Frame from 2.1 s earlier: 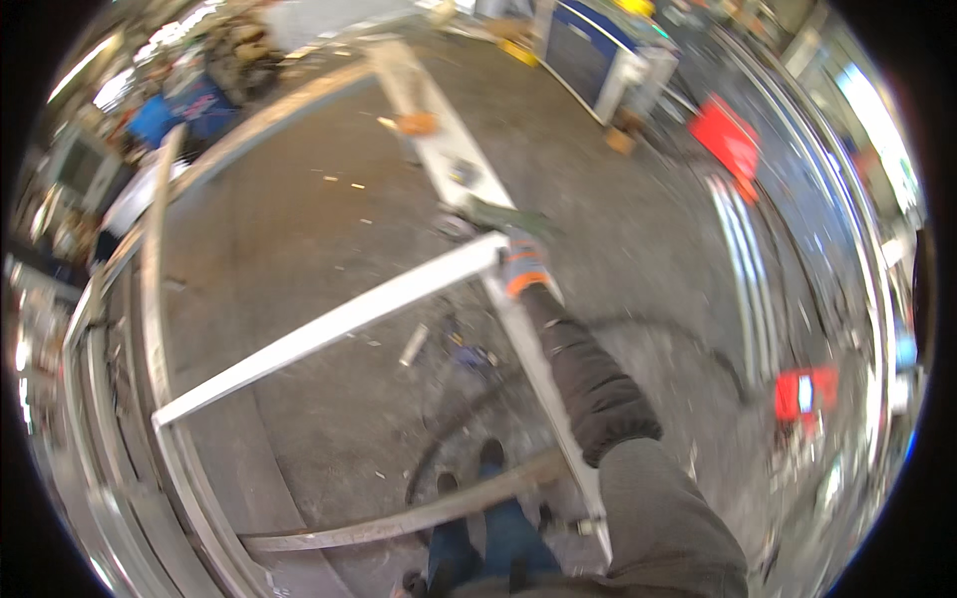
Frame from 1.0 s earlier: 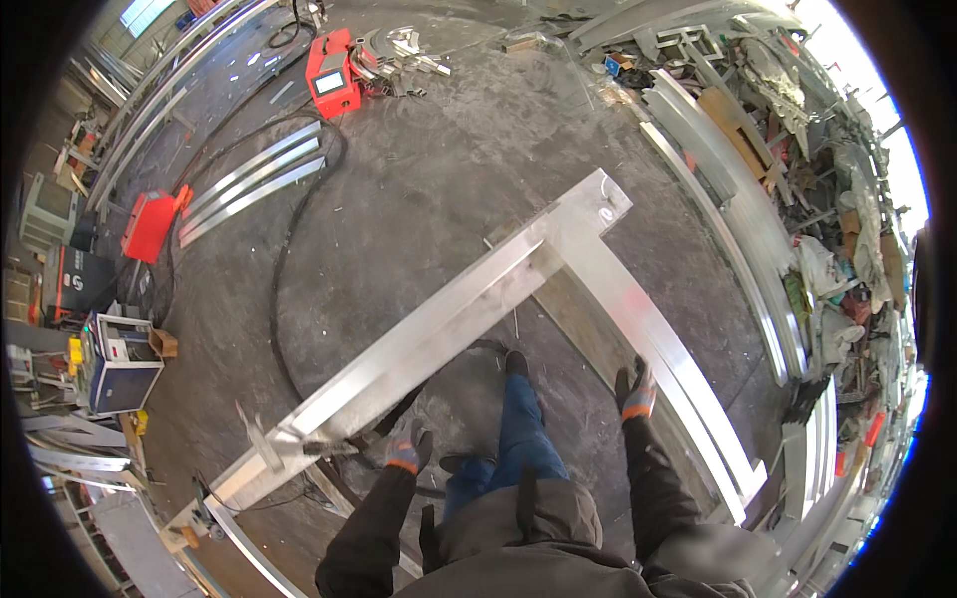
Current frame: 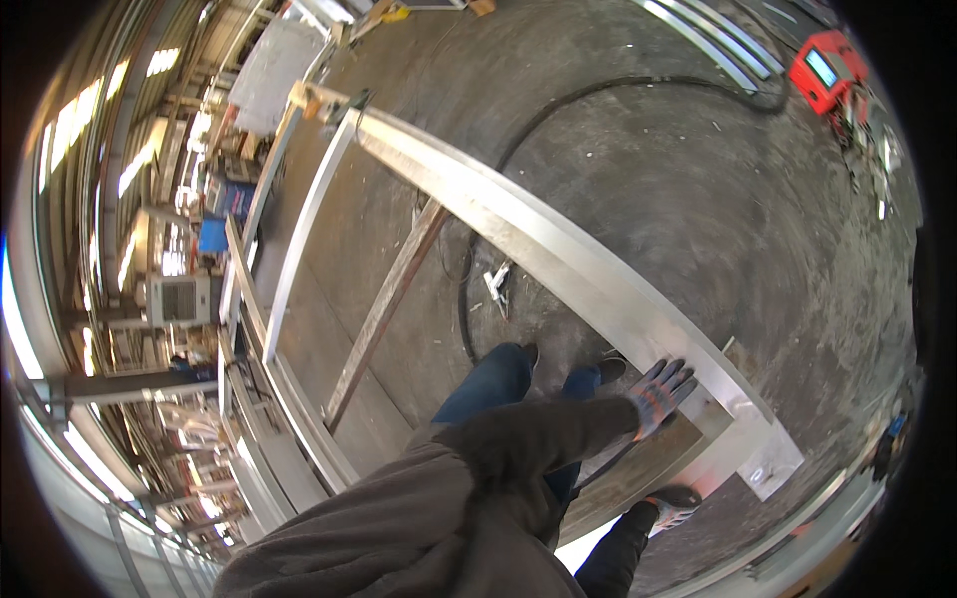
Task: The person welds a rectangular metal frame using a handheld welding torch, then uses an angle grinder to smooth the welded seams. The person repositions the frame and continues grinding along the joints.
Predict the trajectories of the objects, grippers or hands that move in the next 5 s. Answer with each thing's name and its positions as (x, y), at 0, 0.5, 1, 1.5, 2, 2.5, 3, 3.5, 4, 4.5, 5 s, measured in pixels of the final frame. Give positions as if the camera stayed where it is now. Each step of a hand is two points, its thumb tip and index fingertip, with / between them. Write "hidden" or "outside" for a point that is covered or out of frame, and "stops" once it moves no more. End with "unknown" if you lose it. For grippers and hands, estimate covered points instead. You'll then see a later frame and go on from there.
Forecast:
white handheld welding torch: (496, 281) (496, 281) (496, 281) (496, 281) (496, 281) (496, 281) (496, 281) (496, 281) (496, 281) (496, 281) (415, 322)
left hand: (668, 414)/(687, 376) (426, 327)/(417, 319) (404, 311)/(405, 313) (406, 311)/(407, 312) (421, 319)/(419, 321) (522, 214)/(518, 242) (497, 188)/(492, 220) (588, 260)/(592, 284) (600, 265)/(598, 298) (595, 260)/(603, 288) (601, 275)/(595, 303)
right hand: (685, 497)/(698, 502) (754, 454)/(767, 452) (460, 152)/(462, 123) (479, 135)/(456, 119) (464, 170)/(456, 133) (449, 175)/(448, 155) (450, 193)/(437, 197) (471, 188)/(466, 195) (523, 252)/(514, 253) (538, 251)/(529, 248) (469, 294)/(467, 292)

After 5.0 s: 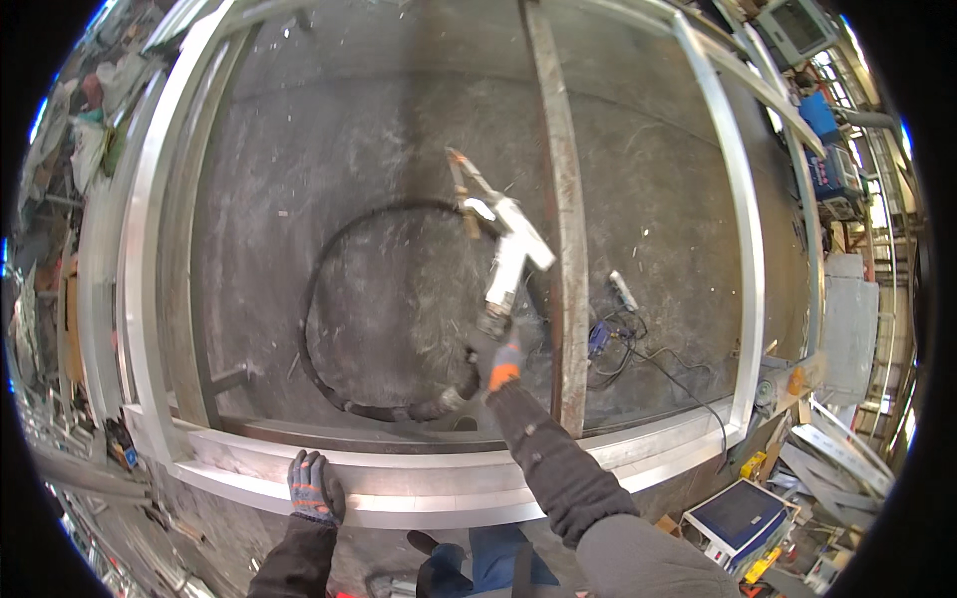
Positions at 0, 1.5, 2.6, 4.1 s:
white handheld welding torch: (514, 244) (615, 347) stops
left hand: (336, 488)/(322, 461) (315, 554)/(323, 555) (192, 522)/(199, 517) (107, 218)/(110, 222)
right hand: (472, 332)/(483, 322) (400, 490)/(404, 476) (179, 445)/(188, 437) (146, 199)/(156, 203)

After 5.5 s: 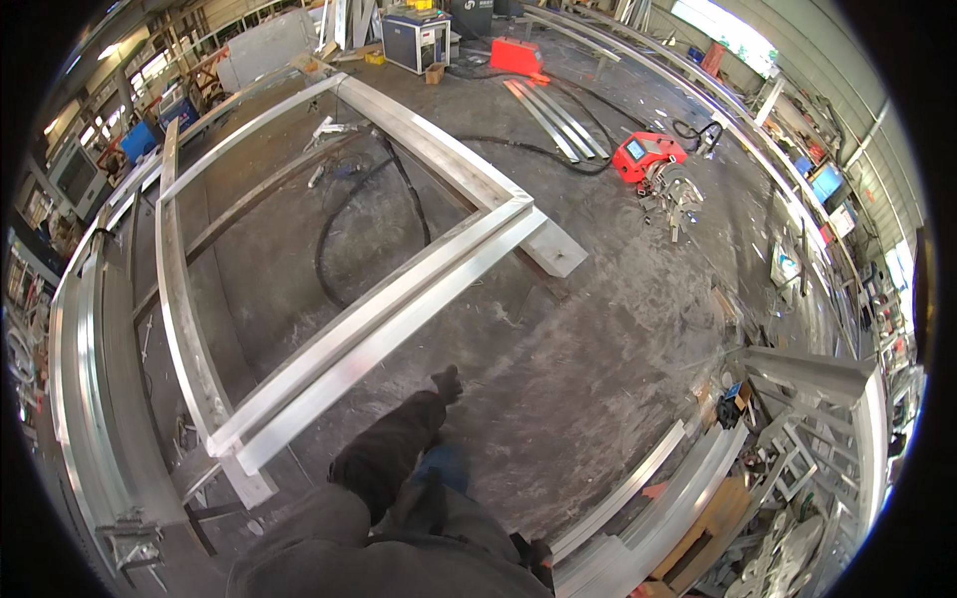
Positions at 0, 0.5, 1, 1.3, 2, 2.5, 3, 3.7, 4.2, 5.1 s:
long flat aluminum bar: (395, 333) (395, 333) (410, 347) (437, 329) (377, 257) (386, 288) (406, 303) (395, 310) (379, 342) (343, 151)
left hand: (449, 363)/(452, 373) (467, 295)/(469, 310) (462, 288)/(459, 298) (507, 258)/(494, 271) (463, 241)/(464, 266) (479, 261)/(477, 280) (469, 250)/(471, 271) (476, 258)/(474, 272) (479, 276)/(483, 295) (412, 125)/(419, 122)
right hand: (521, 544)/(527, 543) (645, 448)/(643, 451) (687, 255)/(688, 258) (587, 185)/(573, 173) (488, 172)/(493, 170) (478, 204)/(484, 198) (481, 228)/(474, 229) (455, 222)/(456, 233) (470, 242)/(473, 250) (461, 114)/(473, 120)

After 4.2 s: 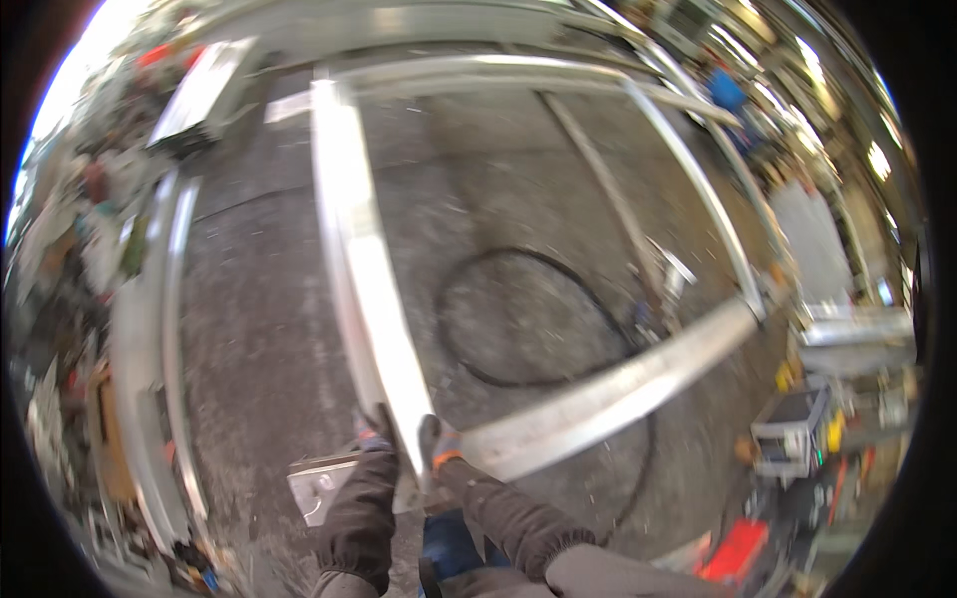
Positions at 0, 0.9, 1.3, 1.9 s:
long flat aluminum bar: (368, 269) (650, 287) (697, 260) (680, 251)
left hand: (379, 404)/(363, 400) (639, 388)/(646, 401) (708, 317)/(687, 320) (697, 288)/(681, 294)
right hand: (436, 417)/(429, 417) (641, 470)/(623, 485) (693, 410)/(683, 410) (752, 326)/(742, 330)

